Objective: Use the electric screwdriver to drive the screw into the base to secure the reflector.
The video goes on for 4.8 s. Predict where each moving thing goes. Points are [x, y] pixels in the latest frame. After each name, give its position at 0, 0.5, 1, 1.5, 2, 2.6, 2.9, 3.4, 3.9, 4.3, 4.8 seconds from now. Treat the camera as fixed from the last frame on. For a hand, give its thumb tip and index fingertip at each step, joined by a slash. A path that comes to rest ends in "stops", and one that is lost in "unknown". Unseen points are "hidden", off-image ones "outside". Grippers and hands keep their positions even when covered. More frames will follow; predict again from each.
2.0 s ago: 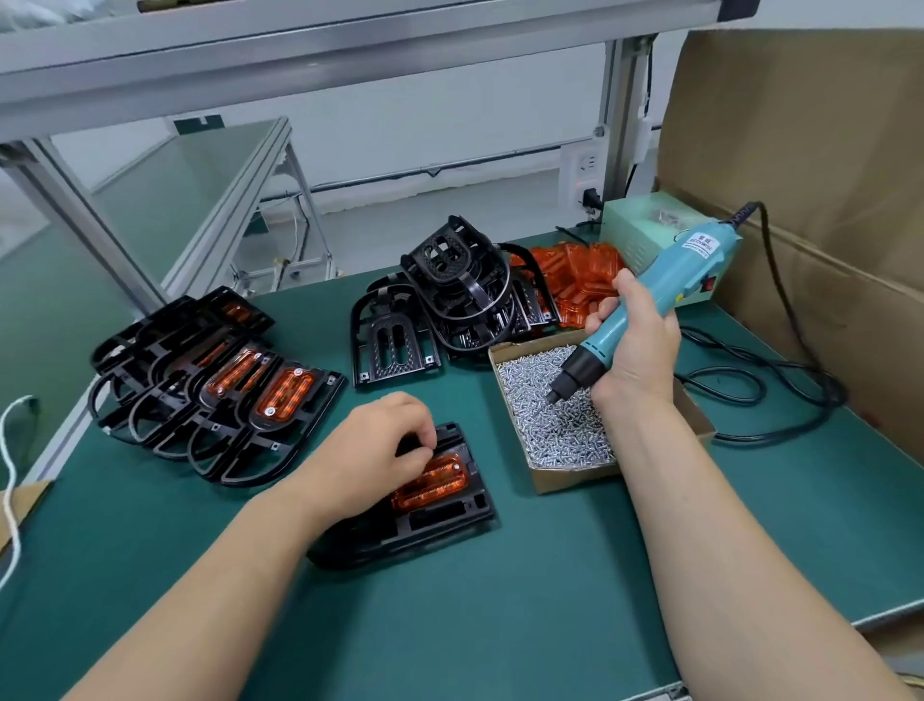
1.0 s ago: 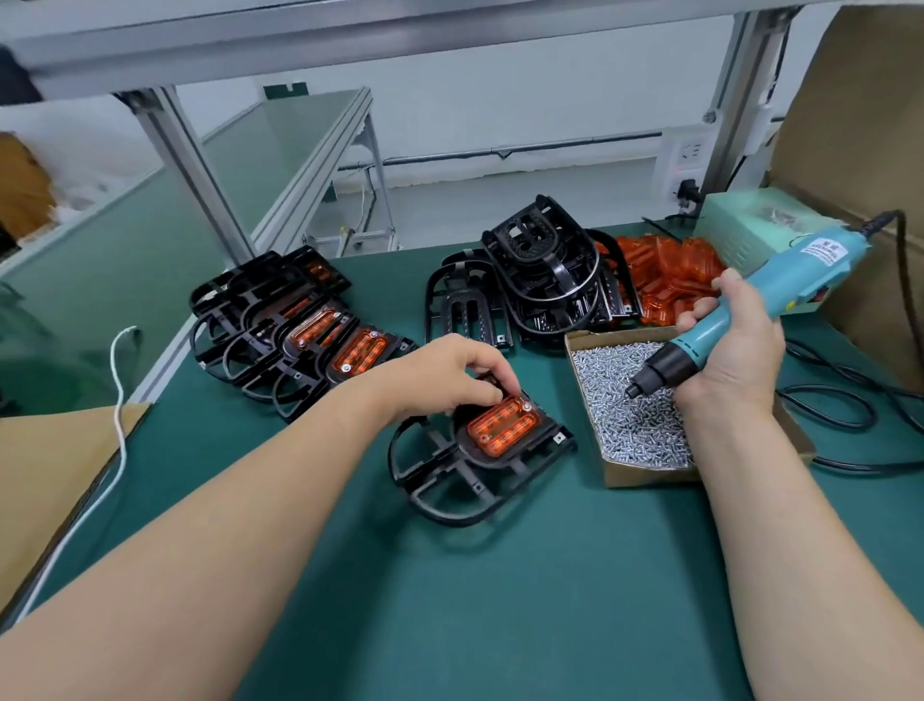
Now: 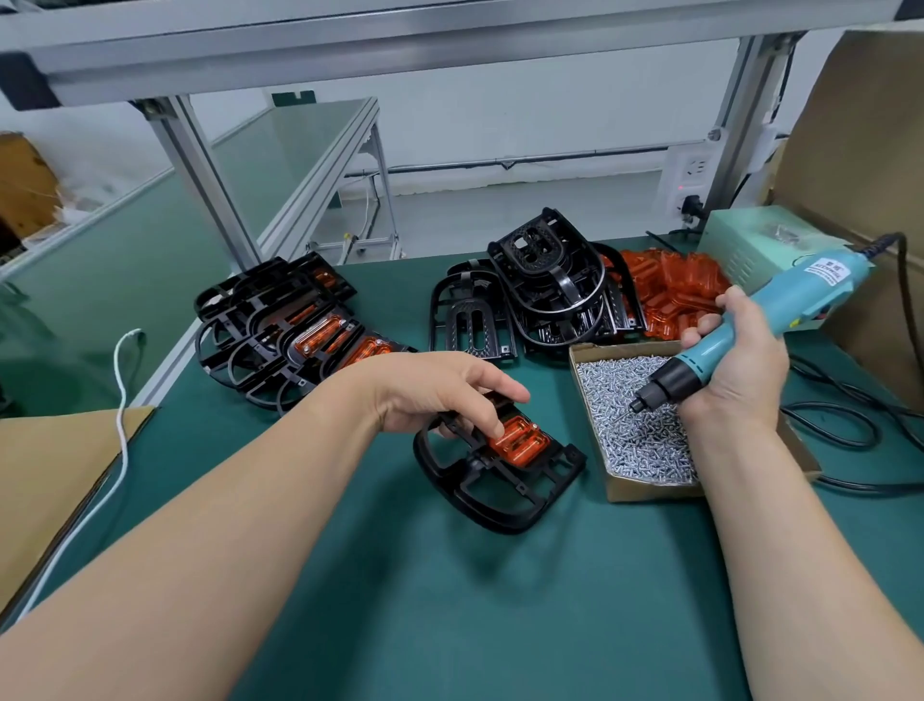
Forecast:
teal electric screwdriver: [756, 322] [757, 321] [759, 323] [762, 328] [756, 331] [781, 327] [755, 320] [672, 265] [560, 293] [517, 299] [465, 309]
black base with orange reflector: [500, 463] [490, 463] [508, 482] [510, 489] [510, 489] [510, 489] [510, 489] [510, 489] [501, 486] stops
small silver screw: hidden hidden hidden hidden [641, 394] [625, 406] [608, 410] [545, 423] [500, 467] hidden hidden
left hand: [498, 438]/[528, 404] [480, 447]/[542, 362] [508, 466]/[582, 403] [623, 405]/[626, 389] [631, 390]/[638, 388] [621, 411]/[616, 410] [605, 418]/[596, 417] [545, 418]/[535, 416] [490, 545]/[462, 409] [493, 539]/[462, 409] [494, 538]/[464, 412]
right hand: [718, 290]/[726, 299] [718, 288]/[727, 299] [720, 291]/[732, 299] [729, 291]/[733, 304] [728, 293]/[732, 306] [751, 290]/[762, 300] [720, 286]/[732, 295] [610, 255]/[635, 260] [502, 292]/[520, 286] [467, 312]/[484, 305] [424, 331]/[445, 321]

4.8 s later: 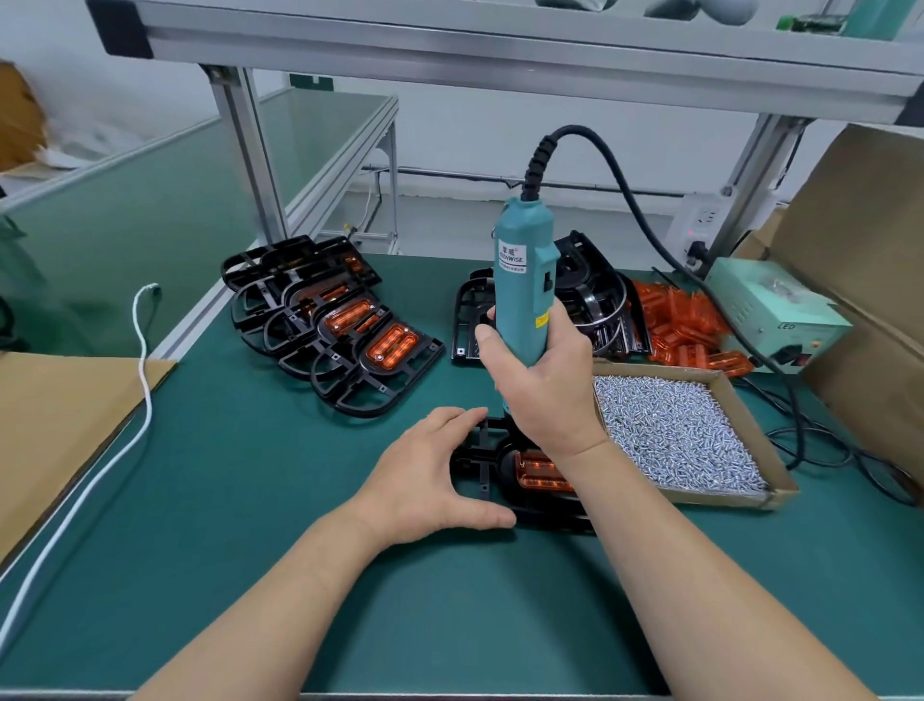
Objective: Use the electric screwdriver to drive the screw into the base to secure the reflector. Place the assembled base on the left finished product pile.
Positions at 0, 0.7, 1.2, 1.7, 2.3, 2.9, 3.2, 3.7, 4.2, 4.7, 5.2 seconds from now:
teal electric screwdriver: [523, 308] [542, 309] [765, 355] [758, 361] [757, 362] [751, 364] stops
black base with orange reflector: [513, 476] [517, 474] [529, 468] [527, 467] [529, 452] [392, 350] [388, 354] [313, 355] [296, 352] [296, 360] [297, 361]
left hand: [516, 518]/[488, 404] [517, 519]/[491, 407] [527, 505]/[494, 390] [600, 522]/[589, 439] [599, 504]/[588, 434] [459, 358]/[417, 321] [441, 378]/[420, 311] [333, 369]/[368, 315] [332, 391]/[330, 344] [366, 402]/[337, 345] [473, 361]/[458, 341]
right hand: [483, 322]/[501, 316] [494, 328]/[508, 322] [728, 327]/[742, 338] [723, 328]/[730, 338] [725, 328]/[730, 337] [722, 328]/[726, 339] stops

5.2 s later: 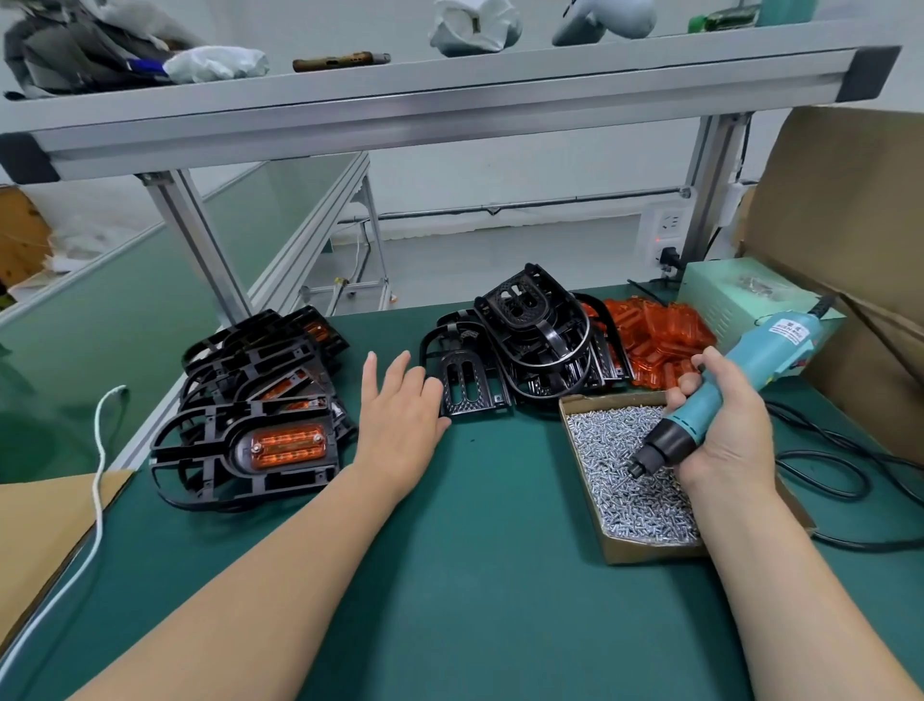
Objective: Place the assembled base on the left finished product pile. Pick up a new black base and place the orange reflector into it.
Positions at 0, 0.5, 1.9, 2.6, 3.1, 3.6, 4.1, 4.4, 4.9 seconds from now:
teal electric screwdriver: [731, 387] [718, 392] [722, 392] [667, 403] [666, 440] stops
black plastic base: [465, 371] [457, 373] [459, 511] [459, 512] [458, 514] [458, 514] [463, 513] [465, 514] [457, 517]
left hand: [444, 417]/[426, 398] [407, 401]/[416, 392] [503, 436]/[515, 419] [402, 483]/[420, 448] [408, 483]/[420, 450] [409, 480]/[423, 450] [414, 478]/[426, 447] [414, 483]/[426, 452] [416, 488]/[423, 453]
right hand: [696, 347]/[699, 359] [710, 346]/[701, 363] [725, 350]/[709, 360] [680, 371]/[677, 388] [674, 422]/[710, 425] [689, 354]/[686, 334] [654, 353]/[646, 326] [666, 339]/[660, 325] [578, 408]/[571, 377]

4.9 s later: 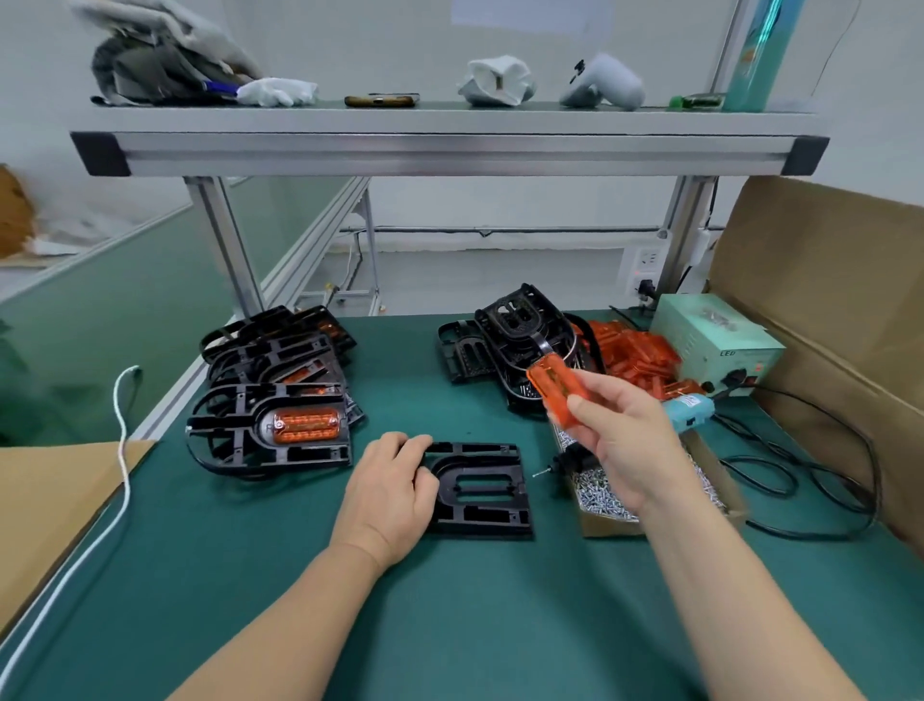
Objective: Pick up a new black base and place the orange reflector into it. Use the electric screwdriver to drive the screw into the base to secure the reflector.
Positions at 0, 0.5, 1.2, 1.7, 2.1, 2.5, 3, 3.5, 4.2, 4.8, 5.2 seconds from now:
teal electric screwdriver: [635, 432] [635, 432] [635, 432] [635, 432] [635, 432] [635, 432] [635, 432] [635, 432] [633, 435] [654, 418] [709, 411]
black plastic base: [459, 490] [452, 535] [457, 559] [457, 559] [457, 559] [457, 559] [457, 559] [457, 559] [454, 548] [464, 550] [454, 551]
orange reflector: [559, 390] [505, 462] [486, 487] [466, 477] [497, 511] [491, 499] [487, 506] [481, 536] [486, 542] [500, 545] [501, 546]
left hand: [421, 467]/[426, 441] [412, 502]/[421, 470] [427, 488]/[434, 469] [469, 491]/[474, 484] [493, 517]/[493, 514] [461, 509]/[454, 440] [461, 518]/[468, 466] [465, 544]/[467, 501] [509, 568]/[515, 528] [537, 538]/[511, 527] [609, 485]/[611, 470]
right hand: [565, 405]/[561, 378] [512, 475]/[504, 452] [496, 499]/[485, 481] [492, 487]/[484, 474] [508, 491]/[499, 484] [520, 493]/[506, 477] [516, 497]/[518, 485] [503, 523]/[513, 521] [642, 416]/[673, 424] [648, 394]/[661, 414] [695, 369]/[691, 384]

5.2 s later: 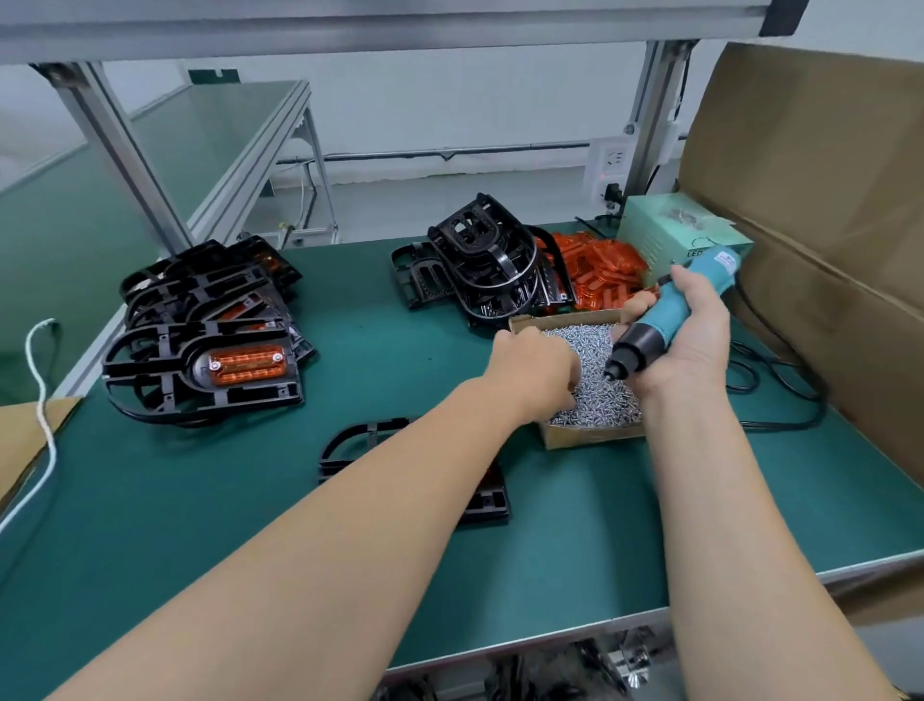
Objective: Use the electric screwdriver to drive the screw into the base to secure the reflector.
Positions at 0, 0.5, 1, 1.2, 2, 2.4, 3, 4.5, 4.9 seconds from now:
teal electric screwdriver: [674, 309] [674, 295] [712, 271] [683, 270] [668, 274] [647, 296] [564, 290] [470, 302] [459, 317]
small silver screw: hidden hidden [542, 358] [520, 360] [498, 368] [487, 376] [486, 451] hidden hidden
left hand: [575, 396]/[576, 381] [570, 378]/[575, 387] [531, 358]/[532, 353] [516, 370]/[515, 365] [498, 380]/[492, 371] [477, 387]/[480, 380] [473, 485]/[458, 445] [477, 486]/[463, 453] [477, 486]/[463, 452]
right hand: [661, 266]/[657, 284] [647, 259]/[644, 265] [672, 234]/[681, 244] [641, 235]/[657, 247] [626, 238]/[645, 244] [608, 258]/[626, 266] [508, 281]/[527, 289] [420, 313]/[443, 321] [409, 328]/[432, 334]

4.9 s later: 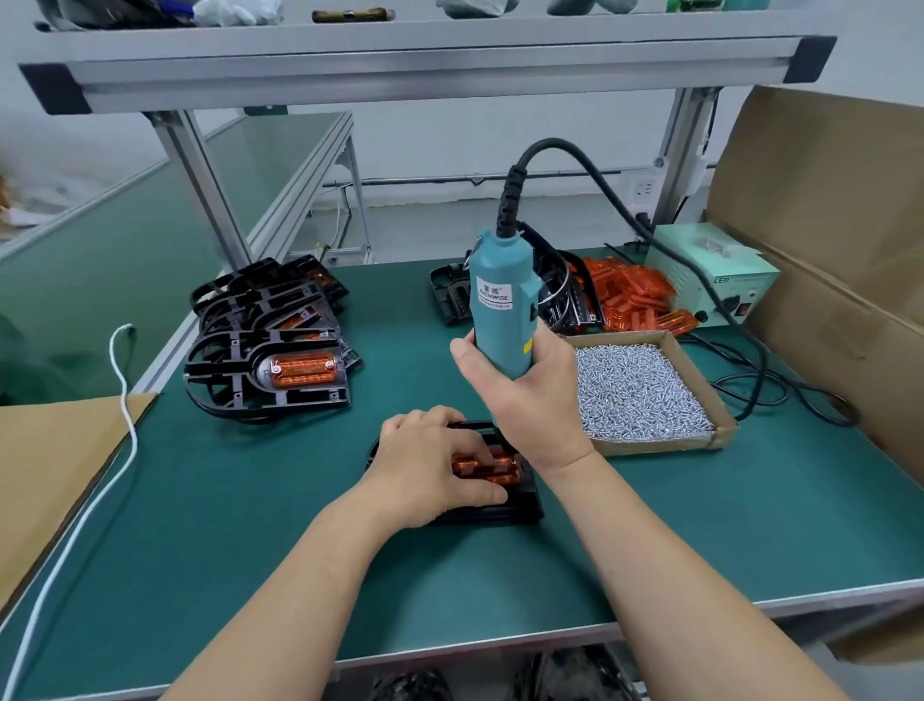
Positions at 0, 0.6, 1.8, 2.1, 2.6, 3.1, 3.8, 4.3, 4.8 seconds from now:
teal electric screwdriver: [505, 330] [605, 269] [733, 345] [724, 345] [678, 334] [643, 338] [623, 337] [607, 338] [600, 336]
small silver screw: hidden hidden hidden hidden [544, 390] [508, 389] [483, 387] stops
left hand: [511, 488]/[497, 457] [515, 486]/[495, 456] [597, 392]/[601, 399] [581, 377]/[596, 383] [542, 413]/[545, 402] [505, 397]/[504, 386] [486, 395]/[481, 385] [482, 402]/[478, 392] [475, 391]/[487, 394]
right hand: [459, 339]/[478, 345] [546, 258]/[565, 264] [707, 304]/[712, 324] [702, 301]/[706, 319] [662, 287]/[664, 303] [631, 291]/[632, 309] [605, 294]/[609, 314] [592, 296]/[596, 312] [589, 293]/[591, 309]

